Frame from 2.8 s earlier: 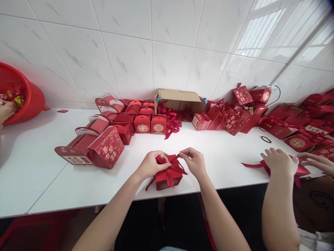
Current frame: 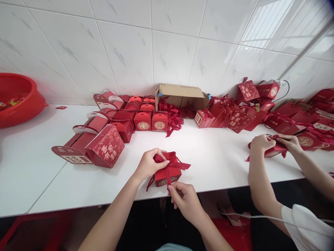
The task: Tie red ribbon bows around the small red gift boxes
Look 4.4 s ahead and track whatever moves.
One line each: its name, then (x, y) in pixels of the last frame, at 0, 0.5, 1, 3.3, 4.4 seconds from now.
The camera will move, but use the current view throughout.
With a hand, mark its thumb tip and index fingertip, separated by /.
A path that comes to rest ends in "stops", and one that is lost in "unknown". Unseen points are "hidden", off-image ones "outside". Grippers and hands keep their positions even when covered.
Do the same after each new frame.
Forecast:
small red gift box with ribbon bow: (167, 171) (166, 178) (165, 178) (215, 127) (215, 127)
red gift box with gold floral print: (106, 146) (106, 146) (106, 146) hidden (140, 160)
left hand: (169, 161)/(163, 161) (169, 170)/(165, 166) (169, 172)/(166, 167) unknown
right hand: (168, 186)/(171, 199) (179, 171)/(175, 160) (181, 164)/(179, 168) (198, 164)/(203, 157) (152, 169)/(152, 152)

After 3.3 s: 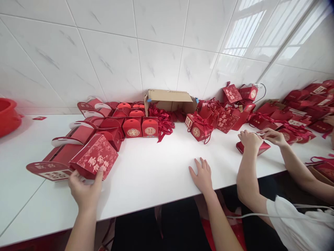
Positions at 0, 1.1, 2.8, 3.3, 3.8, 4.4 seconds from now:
red gift box with gold floral print: hidden (129, 170) (192, 129) stops
small red gift box with gold emblem: (150, 127) (150, 127) (149, 126) (151, 145) (150, 173) (151, 177)
red satin ribbon: hidden hidden (170, 172) (186, 189) (226, 232) (163, 207)
right hand: (191, 168)/(195, 160) (144, 178)/(143, 160) (178, 207)/(169, 196) unknown

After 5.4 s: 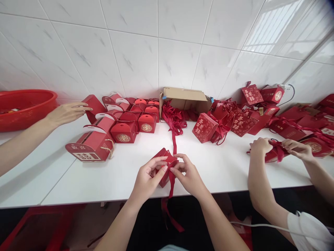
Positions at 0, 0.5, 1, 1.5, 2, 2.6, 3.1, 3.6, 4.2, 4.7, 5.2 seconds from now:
small red gift box with gold emblem: (164, 166) (164, 167) (162, 171) (163, 172) (162, 177) (163, 178) (165, 176) stops
red satin ribbon: (169, 192) (166, 189) (172, 184) (180, 174) (170, 183) (171, 184) (150, 167) (164, 169) stops
left hand: (167, 167)/(167, 159) (168, 161)/(167, 157) (162, 155)/(161, 149) (154, 167)/(153, 163) (147, 164)/(145, 161) (151, 158)/(152, 161) (115, 168)/(114, 169) (157, 166)/(154, 169) (144, 163)/(136, 172) (149, 167)/(141, 176) (147, 166)/(138, 176)
right hand: (171, 169)/(173, 159) (172, 163)/(169, 158) (171, 157)/(170, 160) (214, 139)/(207, 148) (162, 161)/(165, 167) (159, 161)/(164, 169) (189, 167)/(188, 166) (177, 176)/(179, 180) (192, 167)/(191, 168) (193, 171)/(189, 173) (197, 166)/(195, 172)

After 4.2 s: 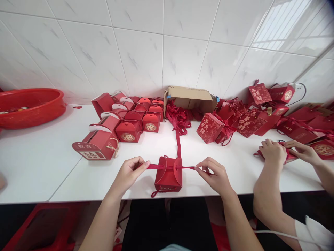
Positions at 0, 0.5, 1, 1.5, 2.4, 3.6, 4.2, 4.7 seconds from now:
red satin ribbon: (170, 167) (171, 169) (171, 169) (170, 169) (170, 166) (174, 160) (179, 147) (175, 155)
left hand: (150, 163)/(141, 172) (154, 167)/(146, 175) (152, 166)/(144, 175) (153, 183)/(156, 188) (120, 165)/(119, 167) (165, 130)/(164, 136) (181, 142)/(170, 136) (170, 145)/(167, 134)
right hand: (198, 169)/(197, 169) (198, 172)/(194, 174) (203, 167)/(201, 173) (189, 186)/(183, 181) (209, 160)/(210, 161) (201, 129)/(197, 130) (189, 134)/(182, 130) (187, 150)/(174, 154)

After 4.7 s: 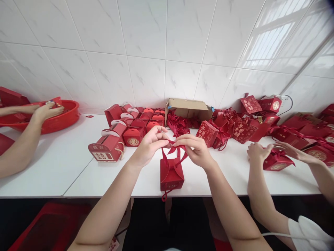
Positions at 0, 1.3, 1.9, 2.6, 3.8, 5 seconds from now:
red satin ribbon: (173, 149) (172, 167) (172, 166) (171, 168) (172, 168) (174, 168)
left hand: (169, 141)/(167, 133) (153, 168)/(153, 166) (165, 169)/(161, 166) (165, 169)/(152, 175) (167, 168)/(165, 162) (159, 165)/(155, 167)
right hand: (182, 145)/(172, 148) (194, 167)/(192, 157) (178, 168)/(181, 161) (183, 165)/(188, 171) (179, 159)/(184, 166) (192, 163)/(191, 168)

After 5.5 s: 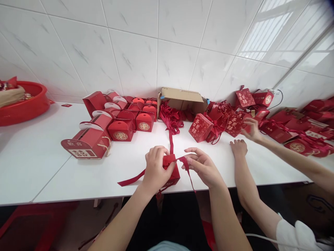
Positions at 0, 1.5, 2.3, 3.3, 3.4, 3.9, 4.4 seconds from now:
small red gift box with gold emblem: (170, 173) (166, 174) (165, 172) stops
red satin ribbon: (173, 160) (168, 158) (164, 161) (162, 161) (162, 159) (167, 152) (164, 157)
left hand: (172, 161)/(170, 156) (161, 159)/(167, 162) (159, 161)/(160, 157) (157, 160)/(147, 171) (160, 159)/(152, 172) (168, 148)/(170, 146) (167, 173)/(165, 159)
right hand: (188, 159)/(185, 152) (171, 159)/(170, 157) (170, 159)/(165, 161) (168, 160)/(164, 162) (167, 161)/(163, 162) (167, 160)/(165, 169) (167, 158)/(167, 168)

